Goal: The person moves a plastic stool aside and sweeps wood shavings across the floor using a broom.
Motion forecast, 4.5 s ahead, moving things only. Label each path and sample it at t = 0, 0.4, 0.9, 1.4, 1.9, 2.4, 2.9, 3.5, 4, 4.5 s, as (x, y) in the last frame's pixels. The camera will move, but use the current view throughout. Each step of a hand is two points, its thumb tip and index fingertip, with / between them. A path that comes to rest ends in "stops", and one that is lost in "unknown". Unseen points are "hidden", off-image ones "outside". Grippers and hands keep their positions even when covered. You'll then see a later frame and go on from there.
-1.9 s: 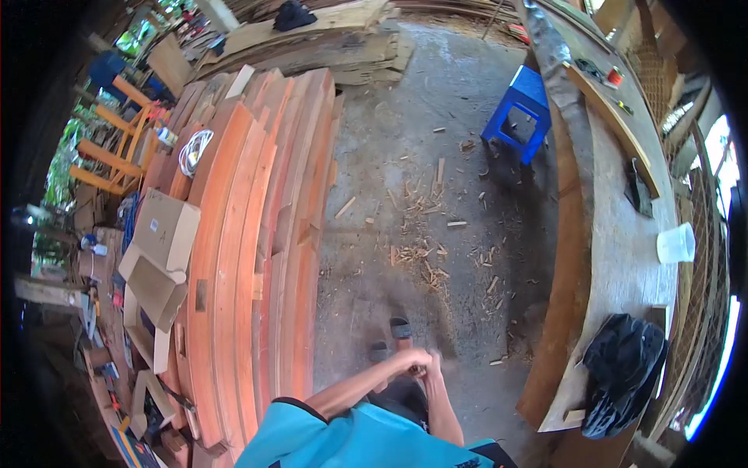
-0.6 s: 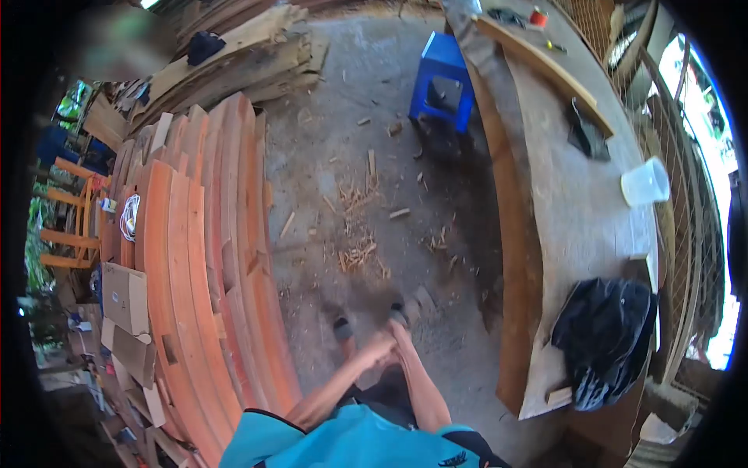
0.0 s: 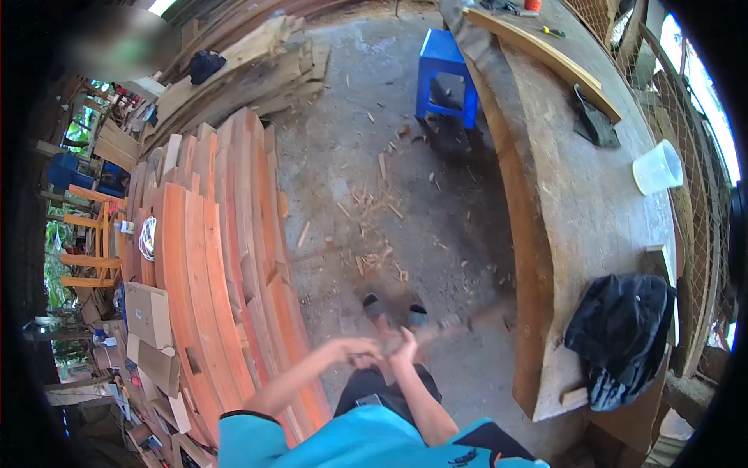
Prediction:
stick broom: (450, 325) (392, 280) (441, 271) (407, 230) (436, 287) (414, 207) (451, 207) (350, 163) (350, 143) (372, 124)
blue plastic stool: (446, 77) (446, 77) (446, 77) (446, 77) (446, 77) (446, 77) (446, 77) (446, 77) (438, 63) (473, 147)
left hand: (380, 358)/(381, 354) (361, 324)/(360, 325) (359, 331)/(362, 326) (373, 302)/(369, 298) (375, 319)/(376, 311) (393, 275)/(387, 269) (414, 241)/(411, 237) (363, 212)/(353, 215) (368, 155)/(361, 157) (335, 159)/(331, 162)
right hand: (405, 329)/(400, 328) (366, 293)/(360, 297) (380, 303)/(382, 304) (372, 273)/(371, 276) (392, 301)/(391, 306) (392, 252)/(392, 254) (420, 227)/(420, 232) (381, 158)/(378, 166) (447, 63)/(449, 69) (489, 170)/(486, 177)

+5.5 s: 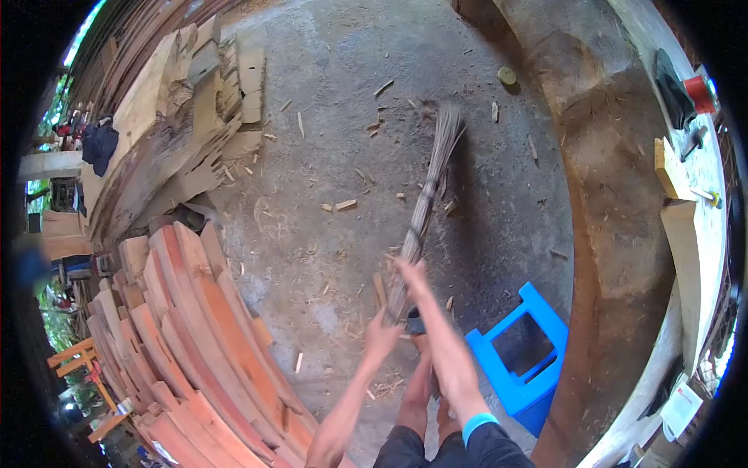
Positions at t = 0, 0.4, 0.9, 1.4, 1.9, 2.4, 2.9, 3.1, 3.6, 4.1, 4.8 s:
stick broom: (424, 208) (492, 265) (343, 72) (324, 352) (383, 454) (385, 458) outside (409, 465) outside (389, 386) outside
left hand: (399, 327)/(387, 309) (411, 339)/(408, 315) (368, 158)/(360, 151) (352, 412)/(385, 401) (404, 430)/(418, 418) (458, 465)/(478, 456) (463, 456)/(463, 449) (461, 461)/(473, 447) outside/(441, 466) (461, 428)/(460, 410) outside
right hand: (396, 260)/(400, 263) (439, 288)/(437, 295) (340, 119)/(347, 121) (394, 443)/(387, 412) (417, 435)/(406, 423) outside outside outside outside (472, 441)/(465, 423) outside

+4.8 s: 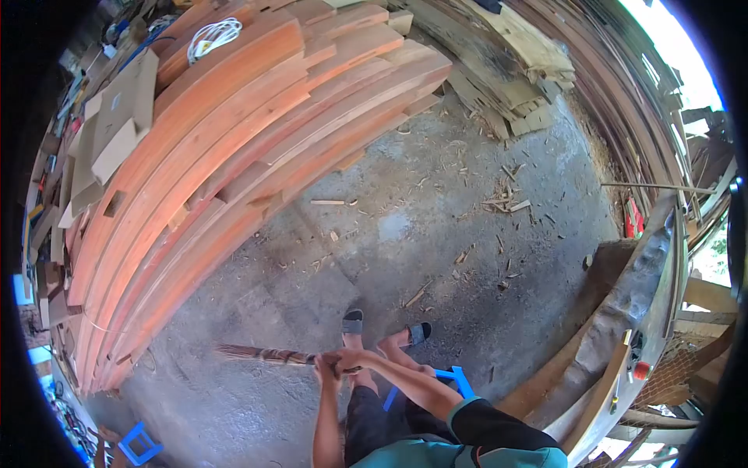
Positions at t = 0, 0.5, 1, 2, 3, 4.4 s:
stick broom: (280, 357) (464, 261) (315, 313) (461, 325) (537, 258) (611, 164)
left hand: (320, 353)/(336, 352) (463, 323)/(443, 321) (351, 308)/(368, 311) (487, 332)/(497, 337) (552, 274)/(555, 279) (612, 184)/(610, 188)
right hand: (349, 362)/(340, 351) (439, 353)/(454, 334) (361, 326)/(352, 312) (508, 351)/(495, 343) (579, 283)/(568, 275) (623, 180)/(621, 178)

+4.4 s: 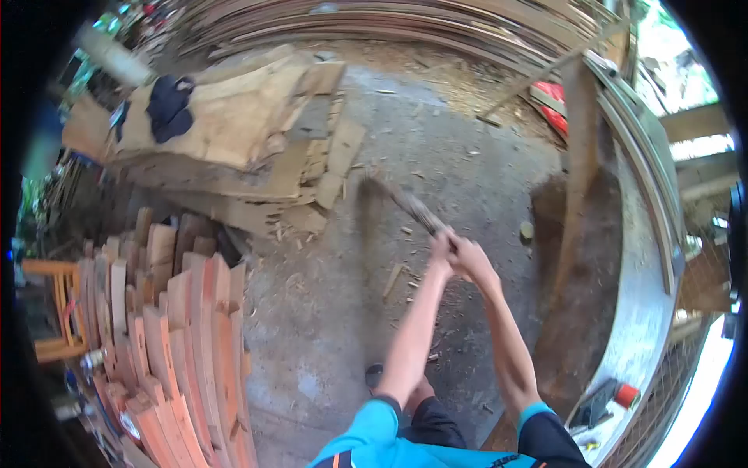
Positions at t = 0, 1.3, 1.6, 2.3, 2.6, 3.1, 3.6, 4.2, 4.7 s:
stick broom: (418, 213) (332, 405) (325, 242) (352, 389) (358, 352) (379, 214) (377, 383) (408, 164) (481, 314)
left hand: (447, 228)/(449, 236) (290, 387)/(293, 376) (259, 244)/(261, 240) (309, 351)/(320, 347) (312, 319)/(314, 315) (301, 266)/(299, 262) (345, 369)/(344, 365) (346, 217)/(350, 201) (419, 291)/(420, 291)
right hand: (445, 250)/(445, 236) (309, 376)/(307, 375) (287, 230)/(298, 241) (320, 349)/(319, 349) (328, 318)/(325, 316) (314, 240)/(319, 241) (358, 367)/(354, 368) (354, 193)/(353, 198) (439, 297)/(437, 298)

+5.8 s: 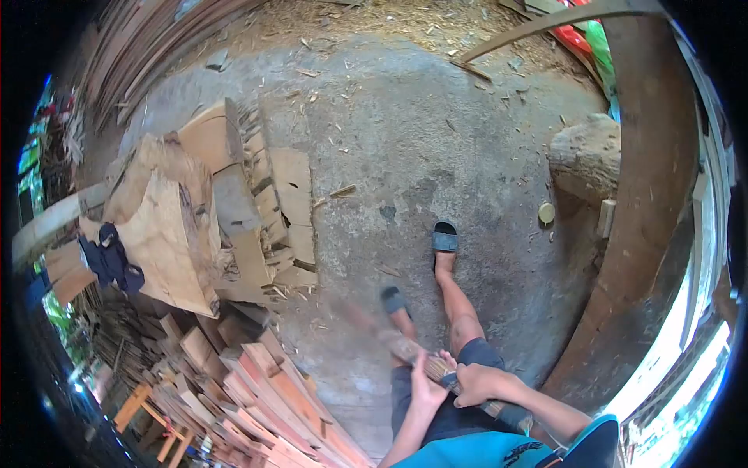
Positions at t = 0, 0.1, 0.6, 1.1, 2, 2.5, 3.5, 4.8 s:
stick broom: (409, 351) (423, 352) (447, 145) (373, 353) (338, 365) (217, 461) hidden hidden
left hand: (417, 354)/(434, 352) (429, 346)/(442, 346) (503, 218)/(495, 219) (392, 347)/(403, 344) (306, 430)/(305, 430) (350, 467)/(350, 464) outside outside
right hand: (458, 400)/(457, 374) (456, 384)/(452, 371) (494, 323)/(519, 265) (417, 382)/(409, 363) (373, 408)/(369, 387) (193, 457)/(199, 460) (216, 447)/(213, 439) outside

